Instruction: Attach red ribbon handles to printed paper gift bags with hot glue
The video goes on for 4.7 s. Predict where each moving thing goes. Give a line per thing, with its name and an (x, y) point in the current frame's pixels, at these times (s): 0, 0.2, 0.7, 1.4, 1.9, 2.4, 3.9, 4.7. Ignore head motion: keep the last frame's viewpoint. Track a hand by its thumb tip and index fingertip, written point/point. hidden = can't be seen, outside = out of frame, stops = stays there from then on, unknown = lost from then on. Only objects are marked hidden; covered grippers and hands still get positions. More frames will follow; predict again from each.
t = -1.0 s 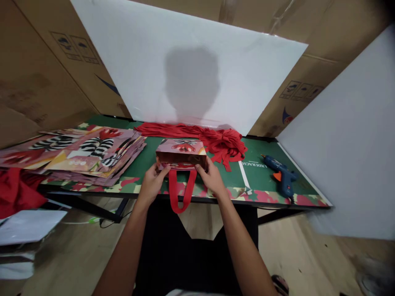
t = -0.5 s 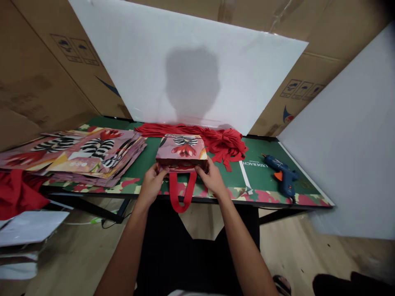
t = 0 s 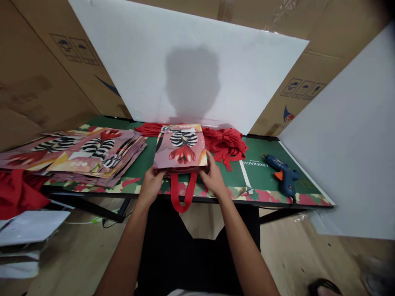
pink printed paper gift bag: (180, 148) (181, 148) (181, 152) (178, 152) (176, 153) (173, 157) (171, 156) (171, 154)
left hand: (170, 167)/(167, 165) (170, 167)/(166, 165) (168, 164)/(168, 163) (164, 163)/(162, 157) (178, 169)/(179, 143) (164, 203)/(163, 187) (171, 170)/(178, 165) (153, 178)/(158, 171)
right hand: (198, 168)/(203, 150) (198, 168)/(204, 150) (197, 164)/(201, 153) (192, 169)/(194, 168) (193, 173)/(190, 163) (201, 165)/(201, 157) (199, 164)/(198, 158) (199, 170)/(195, 172)

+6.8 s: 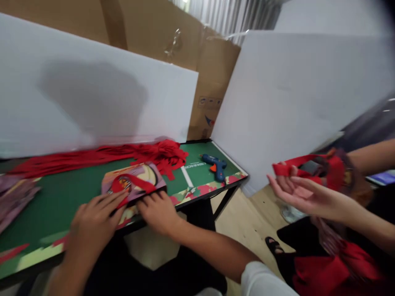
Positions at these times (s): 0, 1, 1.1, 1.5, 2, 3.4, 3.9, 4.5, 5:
pink printed paper gift bag: (133, 183) (134, 191) (134, 192) (134, 191) (133, 192) (38, 230) outside (22, 224) (34, 230)
red ribbon strip: hidden hidden hidden hidden hidden hidden (81, 156) (137, 197) (133, 199)
left hand: (121, 209)/(129, 202) (122, 209)/(128, 198) (122, 209)/(128, 199) (123, 209)/(129, 199) (120, 207)/(126, 195) outside outside (25, 257)/outside (62, 251)/(22, 258)
right hand: (140, 213)/(140, 209) (152, 248)/(141, 225) (152, 250)/(141, 224) (149, 246)/(141, 224) (151, 234)/(140, 217) (68, 171)/(62, 169) (74, 150)/(83, 155) (139, 196)/(142, 189) (134, 193)/(135, 193)

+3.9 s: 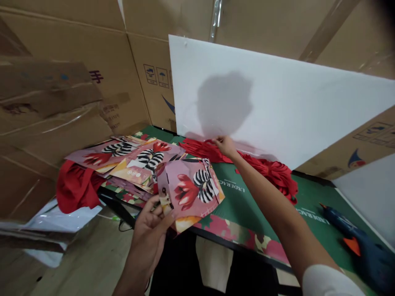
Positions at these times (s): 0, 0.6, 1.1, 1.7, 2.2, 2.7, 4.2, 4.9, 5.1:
pink printed paper gift bag: (188, 191) (203, 191) (209, 203) (243, 216) (235, 213) (233, 208) (254, 249) (257, 250) (257, 253)
red ribbon strip: (213, 143) (244, 206) (248, 210) (268, 256) (264, 223) (253, 214) outside outside outside
left hand: (178, 209)/(166, 198) (204, 223)/(181, 201) (222, 238)/(196, 216) (252, 250)/(226, 226) (247, 249)/(225, 223) (240, 255)/(240, 235) outside/(249, 250) outside/(256, 260) outside/(258, 263)
right hand: (213, 138)/(213, 143) (249, 208)/(249, 200) (252, 206)/(250, 204) (269, 225)/(263, 221) (274, 226)/(270, 215) (253, 212)/(251, 214) outside outside outside

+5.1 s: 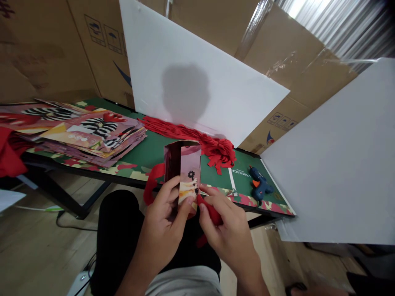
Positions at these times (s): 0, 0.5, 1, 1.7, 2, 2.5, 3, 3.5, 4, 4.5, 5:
pink printed paper gift bag: (183, 170) (189, 172) (191, 171) (186, 171) (178, 169) (169, 172) (180, 171) (175, 171) (172, 171) (174, 171) (179, 171)
red ribbon strip: (210, 213) (212, 212) (212, 222) (206, 216) (210, 208) (246, 215) (201, 210) (196, 188) (196, 191) (198, 198) (202, 200)
left hand: (193, 197)/(185, 178) (195, 198)/(190, 182) (197, 201)/(193, 183) (194, 199)/(187, 184) (180, 192)/(168, 176) (172, 191)/(152, 166) (191, 189)/(170, 171) (189, 195)/(171, 180) (187, 195)/(170, 181) (188, 199)/(174, 182) (190, 200)/(180, 181)
right hand: (203, 206)/(195, 204) (203, 204)/(202, 217) (204, 201)/(202, 211) (193, 202)/(204, 195) (228, 214)/(229, 218) (316, 227)/(309, 224) (216, 181)/(209, 187) (198, 184)/(192, 190) (198, 184)/(191, 189) (199, 187)/(191, 192) (199, 188)/(201, 200)

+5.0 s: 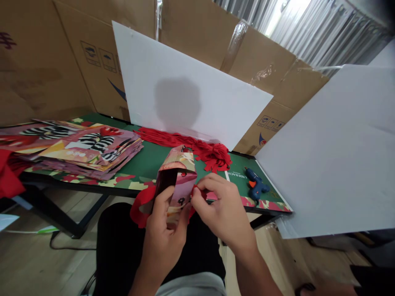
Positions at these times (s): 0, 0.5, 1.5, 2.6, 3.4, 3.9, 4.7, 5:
pink printed paper gift bag: (177, 178) (178, 178) (173, 160) (174, 156) (170, 156) (171, 155) (169, 158) (169, 158)
red ribbon strip: (199, 202) (198, 202) (173, 207) (178, 201) (178, 201) (178, 192) (176, 197) (178, 179)
left hand: (188, 204)/(178, 187) (185, 209)/(180, 191) (180, 171)/(189, 167) (163, 187)/(169, 174) (167, 184)/(170, 179) unknown
right hand: (196, 191)/(197, 202) (195, 192)/(197, 205) (188, 175)/(191, 168) (183, 182)/(182, 172) (178, 180)/(180, 180) (181, 174)/(182, 175) (174, 147)/(178, 151) (180, 181)/(178, 182)

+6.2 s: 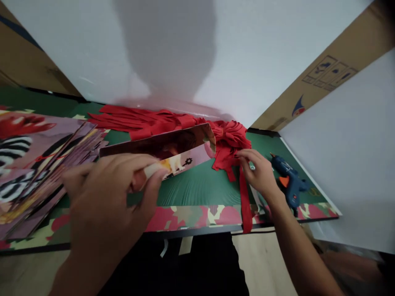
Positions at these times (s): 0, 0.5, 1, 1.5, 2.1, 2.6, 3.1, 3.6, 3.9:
pink printed paper gift bag: (162, 154) (170, 137) (145, 176) (135, 224) (135, 226) (137, 223) (130, 227) (124, 229) (120, 235)
red ribbon strip: (245, 197) (245, 196) (221, 182) (209, 241) (186, 273) (186, 285) (184, 278) (180, 294) outside
left hand: (159, 170)/(157, 169) (139, 160)/(129, 158) (157, 228)/(140, 217) (178, 251)/(146, 231) (183, 265)/(146, 251) (181, 267)/(158, 248) (184, 273)/(162, 251) (170, 272)/(157, 256) (170, 279)/(157, 261)
right hand: (243, 159)/(236, 157) (244, 220)/(238, 221) (222, 187)/(222, 182) (200, 240)/(199, 213) (192, 269)/(183, 276) (187, 280)/(182, 291) (184, 275)/(183, 290) (181, 268)/(184, 271) (183, 262)/(191, 275)

